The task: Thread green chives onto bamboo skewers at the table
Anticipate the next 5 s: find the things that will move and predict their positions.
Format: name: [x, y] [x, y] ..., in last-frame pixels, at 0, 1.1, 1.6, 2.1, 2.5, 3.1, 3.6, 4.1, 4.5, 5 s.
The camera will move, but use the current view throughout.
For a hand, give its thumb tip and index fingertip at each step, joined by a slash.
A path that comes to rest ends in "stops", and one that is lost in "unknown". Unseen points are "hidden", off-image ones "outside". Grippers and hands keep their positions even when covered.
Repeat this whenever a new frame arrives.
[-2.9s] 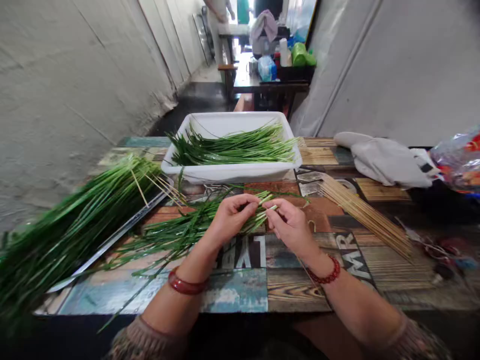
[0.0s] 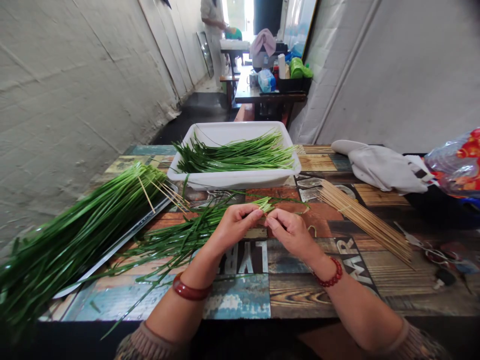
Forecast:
left hand: [266, 212]/[260, 227] [254, 205]/[260, 205] [253, 212]/[256, 214] [253, 210]/[255, 215] [254, 209]/[258, 207] [262, 212]/[267, 212] [262, 210]/[265, 213] [262, 212]/[264, 215] [261, 212]/[263, 217] [262, 214]/[263, 220]
right hand: [269, 219]/[268, 230] [268, 214]/[268, 216] [267, 219]/[267, 223] [265, 218]/[265, 222] [268, 216]/[266, 217] [269, 216]/[264, 217] [270, 217]/[263, 214] [269, 217]/[263, 216] [268, 217]/[264, 218] [269, 218]/[269, 206]

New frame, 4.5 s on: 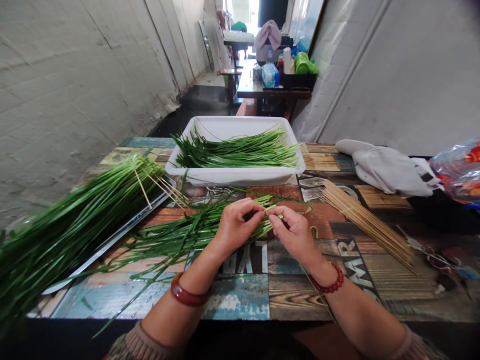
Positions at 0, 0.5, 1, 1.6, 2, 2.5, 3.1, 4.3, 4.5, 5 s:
bamboo skewer: [301, 267] [300, 267] [301, 268] [302, 267] [301, 274] [306, 286] [306, 281] [305, 263] [307, 264] [307, 273]
small bunch of green chives: [197, 242] [196, 243] [195, 242] [197, 240] [192, 244] [193, 256] [189, 251] [200, 236] stops
left hand: [263, 211]/[265, 217] [264, 213]/[264, 220] [269, 217]/[270, 222] [271, 219]/[269, 227] [268, 228]/[269, 230] [260, 219]/[262, 218] [257, 210]/[255, 211] [267, 208]/[268, 212] [269, 207]/[267, 208] [267, 210]/[265, 208]
right hand: [270, 216]/[265, 217] [271, 217]/[271, 204] [272, 214]/[272, 213] [270, 212]/[271, 218] [269, 217]/[270, 221] [273, 229]/[273, 233] [271, 221]/[271, 224] [275, 209]/[269, 210] [275, 209]/[269, 208] [279, 208]/[274, 201]

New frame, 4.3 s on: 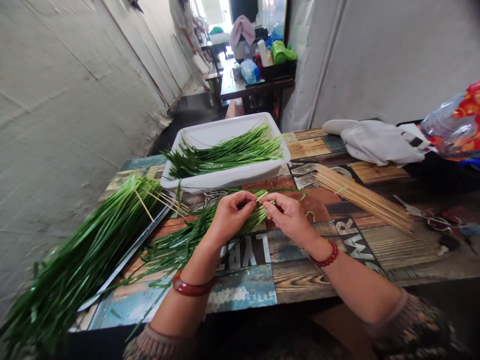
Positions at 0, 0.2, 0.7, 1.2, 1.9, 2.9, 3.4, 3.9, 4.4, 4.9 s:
bamboo skewer: [299, 248] [302, 248] [301, 257] [304, 262] [304, 262] [297, 250] stops
right hand: [264, 204]/[260, 205] [265, 203]/[260, 203] [268, 201]/[263, 196] [266, 200]/[265, 203] [281, 190]/[286, 200] [263, 204]/[265, 207] [263, 205]/[260, 202] stops

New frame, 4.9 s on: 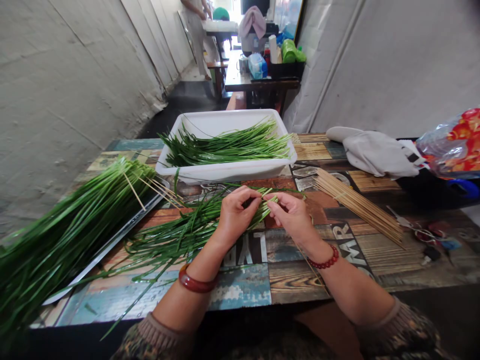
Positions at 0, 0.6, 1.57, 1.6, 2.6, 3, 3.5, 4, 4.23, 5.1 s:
small bunch of green chives: [198, 234] [197, 234] [193, 232] [193, 232] [192, 245] [192, 246] [190, 242] stops
left hand: [259, 198]/[263, 202] [259, 199]/[264, 202] [264, 205]/[264, 212] [263, 204]/[264, 211] [258, 213]/[262, 214] [254, 216]/[259, 218] [246, 199]/[249, 198] [255, 198]/[256, 201] [256, 196]/[257, 200] [259, 198]/[254, 209]
right hand: [268, 202]/[263, 200] [267, 203]/[268, 194] [276, 194]/[267, 197] [275, 195]/[266, 199] [266, 212]/[270, 218] [266, 214]/[269, 219] [265, 204]/[266, 209] [266, 203]/[261, 203] stops

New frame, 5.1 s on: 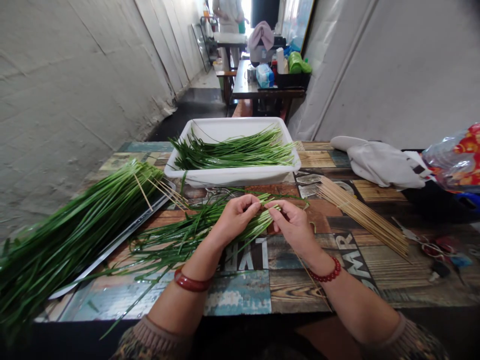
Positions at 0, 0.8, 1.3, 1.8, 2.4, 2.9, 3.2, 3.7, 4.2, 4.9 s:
left hand: [263, 203]/[257, 214] [263, 206]/[262, 214] [264, 206]/[262, 215] [265, 207]/[263, 217] [259, 203]/[262, 208] [261, 203]/[267, 202] [261, 207]/[271, 204] [259, 206]/[261, 212] [263, 205]/[266, 209] [262, 206]/[266, 208]
right hand: [269, 209]/[264, 208] [270, 209]/[265, 208] [270, 210]/[271, 191] [271, 209]/[271, 203] [270, 209]/[272, 207] [270, 210]/[269, 208] stops

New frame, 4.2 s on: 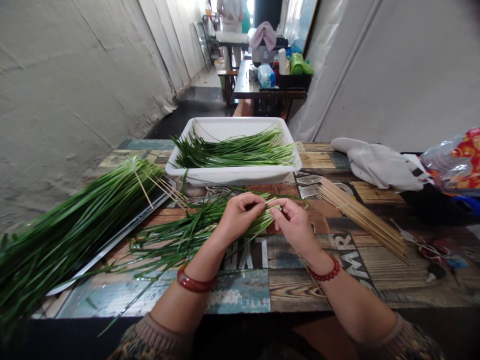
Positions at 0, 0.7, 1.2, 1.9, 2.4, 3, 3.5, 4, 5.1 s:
bamboo skewer: [301, 261] [302, 262] [302, 261] [302, 263] [304, 263] [299, 268] hidden hidden [292, 329]
small bunch of green chives: [198, 241] [199, 241] [199, 241] [199, 240] [198, 239] [188, 249] [197, 271] [187, 278] [193, 270]
left hand: [264, 204]/[267, 208] [263, 206]/[266, 207] [264, 205]/[267, 209] [263, 207]/[266, 212] [270, 213]/[268, 220] [271, 215]/[264, 219] [278, 228]/[259, 236] [277, 255]/[265, 247] [259, 223]/[258, 223]
right hand: [271, 209]/[267, 207] [271, 208]/[267, 208] [271, 209]/[268, 208] [271, 209]/[272, 203] [283, 200]/[273, 198] [273, 219]/[275, 232] [274, 234]/[275, 252] [271, 241]/[271, 255] [268, 254]/[270, 261]

